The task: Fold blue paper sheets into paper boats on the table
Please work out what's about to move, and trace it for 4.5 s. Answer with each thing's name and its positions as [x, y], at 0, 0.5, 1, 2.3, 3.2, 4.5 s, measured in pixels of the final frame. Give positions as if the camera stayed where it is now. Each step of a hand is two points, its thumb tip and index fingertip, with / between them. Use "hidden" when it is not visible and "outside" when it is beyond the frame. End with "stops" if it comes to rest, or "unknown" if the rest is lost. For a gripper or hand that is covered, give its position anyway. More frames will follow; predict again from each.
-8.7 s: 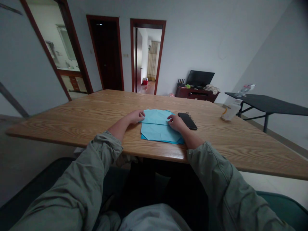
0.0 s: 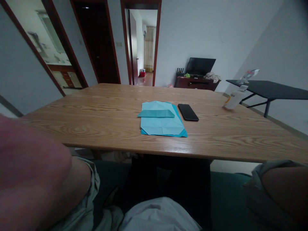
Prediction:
folded light blue paper: [156, 114] [157, 113] [153, 113] [164, 95] [164, 95] [163, 98]

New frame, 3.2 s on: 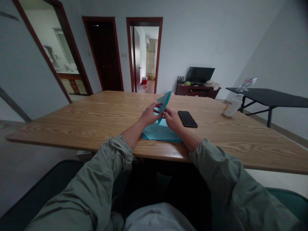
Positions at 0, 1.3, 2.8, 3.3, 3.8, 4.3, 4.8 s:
folded light blue paper: [164, 103] [164, 106] [163, 109] [161, 113] [158, 122] stops
left hand: [163, 114]/[162, 105] [161, 116]/[161, 103] [159, 113]/[161, 106] [152, 114]/[154, 107] [157, 131]/[159, 122] [158, 131]/[159, 121] [154, 123]/[154, 123]
right hand: [164, 113]/[158, 109] [160, 117]/[161, 103] [161, 112]/[163, 109] [164, 116]/[163, 111] [162, 127]/[158, 119] [160, 129]/[160, 121] [161, 126]/[160, 122]

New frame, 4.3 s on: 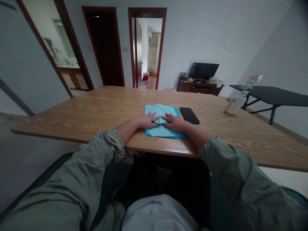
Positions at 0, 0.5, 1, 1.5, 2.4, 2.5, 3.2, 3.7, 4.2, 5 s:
folded light blue paper: [160, 119] [159, 119] [159, 119] [161, 120] [159, 122] [159, 121] [159, 119] [157, 108] [160, 102] [161, 102]
left hand: [160, 126]/[161, 116] [155, 117]/[156, 118] [153, 113]/[155, 109] [161, 118]/[160, 114] [159, 114]/[157, 105] [159, 113]/[158, 109] [160, 110]/[158, 105] [154, 101]/[151, 101] [157, 101]/[152, 101] [157, 103]/[155, 102]
right hand: [162, 124]/[161, 116] [163, 120]/[162, 117] [165, 115]/[164, 112] [165, 117]/[163, 115] [161, 114]/[161, 107] [161, 113]/[162, 107] [162, 110]/[161, 108] [167, 107]/[168, 102] [161, 107]/[163, 104] [167, 108]/[172, 96]

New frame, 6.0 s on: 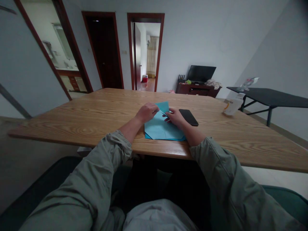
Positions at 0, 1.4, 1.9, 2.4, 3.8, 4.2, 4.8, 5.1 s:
folded light blue paper: [163, 108] [162, 114] [162, 114] [164, 115] [161, 110] [162, 112] [162, 114] [162, 115]
left hand: [157, 112]/[159, 112] [162, 113]/[159, 113] [162, 115]/[159, 115] [161, 110]/[155, 114] [163, 114]/[162, 107] [161, 113]/[162, 107] [157, 112]/[160, 107] [161, 112]/[161, 108]

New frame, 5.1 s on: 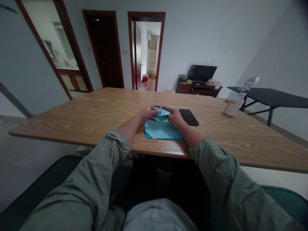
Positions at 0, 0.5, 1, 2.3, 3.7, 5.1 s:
folded light blue paper: [162, 114] [159, 108] [160, 112] [160, 115] [161, 120] [161, 120]
left hand: [161, 111]/[161, 107] [158, 110]/[156, 102] [159, 119]/[158, 117] [162, 111]/[160, 113] unknown
right hand: [165, 115]/[161, 107] [163, 112]/[163, 106] [161, 116]/[161, 116] [161, 113]/[162, 115] [164, 119]/[164, 119] [169, 118]/[167, 120]

